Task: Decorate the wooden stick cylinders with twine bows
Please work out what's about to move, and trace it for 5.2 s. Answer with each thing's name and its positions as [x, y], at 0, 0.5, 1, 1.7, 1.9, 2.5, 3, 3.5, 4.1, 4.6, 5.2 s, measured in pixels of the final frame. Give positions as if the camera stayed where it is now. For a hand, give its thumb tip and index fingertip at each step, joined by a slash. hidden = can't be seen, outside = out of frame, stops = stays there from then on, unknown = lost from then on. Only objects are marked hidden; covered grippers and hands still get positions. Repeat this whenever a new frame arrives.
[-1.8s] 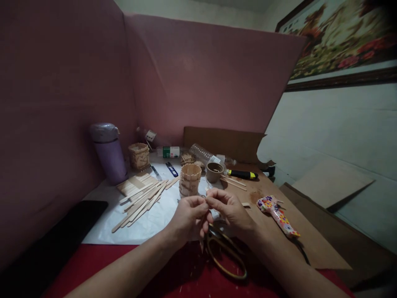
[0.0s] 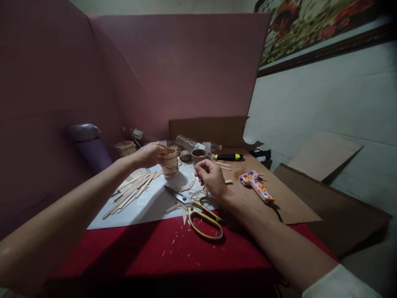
wooden stick cylinder with twine: [169, 162] [173, 162] [173, 165] [175, 162] [176, 158] [180, 156] [177, 162] [173, 162] [177, 164] stops
left hand: [168, 162]/[170, 158] [168, 158]/[164, 155] [170, 166]/[172, 159] [176, 155]/[169, 156] [169, 151]/[165, 151] [167, 151]/[166, 150] [166, 149]/[169, 155] [176, 159]/[174, 157] [180, 159]/[177, 159] [175, 159]/[173, 159] [177, 159]/[176, 158]
right hand: [194, 166]/[196, 170] [196, 166]/[198, 169] [197, 164]/[199, 168] [197, 166]/[198, 170] [196, 166]/[198, 170] [192, 166]/[196, 171] [188, 171]/[195, 176] [196, 163]/[202, 173] stops

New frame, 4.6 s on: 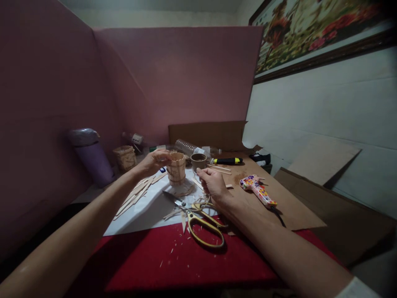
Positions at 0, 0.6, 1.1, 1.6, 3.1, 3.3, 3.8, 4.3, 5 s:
left hand: [175, 163]/[173, 163] [177, 163]/[176, 162] [180, 160]/[182, 162] [180, 159]/[181, 162] [180, 159]/[178, 161] [176, 160]/[175, 161] stops

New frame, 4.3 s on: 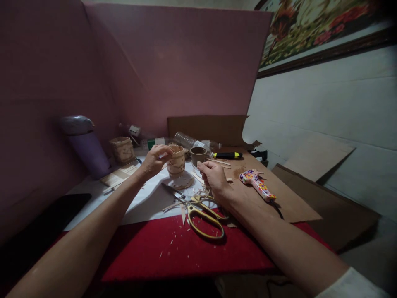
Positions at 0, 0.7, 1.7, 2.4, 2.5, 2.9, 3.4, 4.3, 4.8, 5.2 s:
left hand: [172, 155]/[173, 156] [169, 153]/[173, 153] [175, 150]/[178, 152] [177, 152]/[177, 154] [175, 152]/[175, 154] [179, 153]/[178, 153] [181, 153]/[180, 153] [176, 151]/[177, 153] [175, 151]/[178, 151] [181, 154]/[180, 155]

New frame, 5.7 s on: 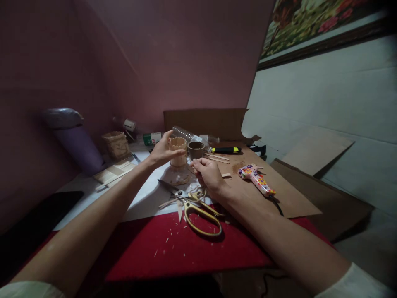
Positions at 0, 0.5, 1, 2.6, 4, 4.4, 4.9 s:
wooden stick cylinder with twine: [178, 153] [171, 155] [171, 154] [167, 158] [175, 159] [183, 157] [182, 149]
left hand: [186, 152]/[176, 131] [167, 151]/[170, 135] [162, 146]/[167, 134] [175, 154]/[167, 136] [167, 142]/[167, 145] [170, 136]/[176, 148] [171, 139]/[179, 144]
right hand: [191, 158]/[192, 166] [190, 159]/[192, 166] [190, 159]/[192, 166] [191, 159]/[193, 166] [177, 171]/[192, 152] [179, 171]/[192, 150] [186, 160]/[190, 158]

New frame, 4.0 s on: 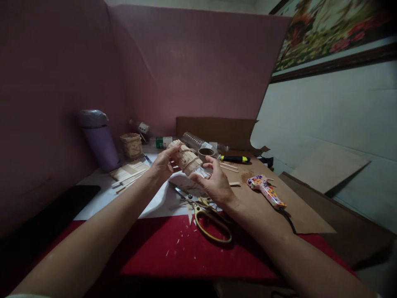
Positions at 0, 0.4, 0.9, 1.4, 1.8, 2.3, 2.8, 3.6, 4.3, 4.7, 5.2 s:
wooden stick cylinder with twine: [188, 161] [196, 161] [197, 153] [197, 153] [196, 153] [199, 151] [199, 154] [201, 155] [202, 154] [198, 153] [195, 156]
left hand: [182, 145]/[181, 148] [187, 140]/[190, 152] [188, 143]/[194, 148] [187, 141]/[193, 149] [197, 150]/[193, 145] [196, 150]/[196, 144] [196, 150]/[194, 147] [194, 153]/[193, 157] [183, 144]/[181, 147] [173, 142]/[172, 146] [190, 150]/[183, 141]
right hand: [190, 174]/[204, 157] [192, 174]/[205, 155] [201, 163]/[203, 162] [205, 160]/[202, 163] [203, 162]/[202, 163] [202, 162]/[207, 158] [195, 168]/[209, 155] [200, 170]/[214, 151] [199, 166]/[214, 151] [200, 165]/[206, 156] [195, 168]/[206, 154]

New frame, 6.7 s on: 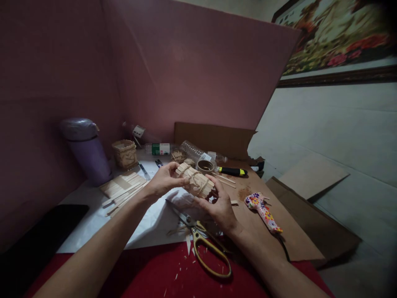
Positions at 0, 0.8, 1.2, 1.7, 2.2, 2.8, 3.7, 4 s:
left hand: [192, 181]/[185, 173] [196, 186]/[192, 178] [194, 189]/[190, 179] stops
right hand: [195, 197]/[204, 176] [199, 192]/[206, 176] [198, 192]/[202, 183] stops

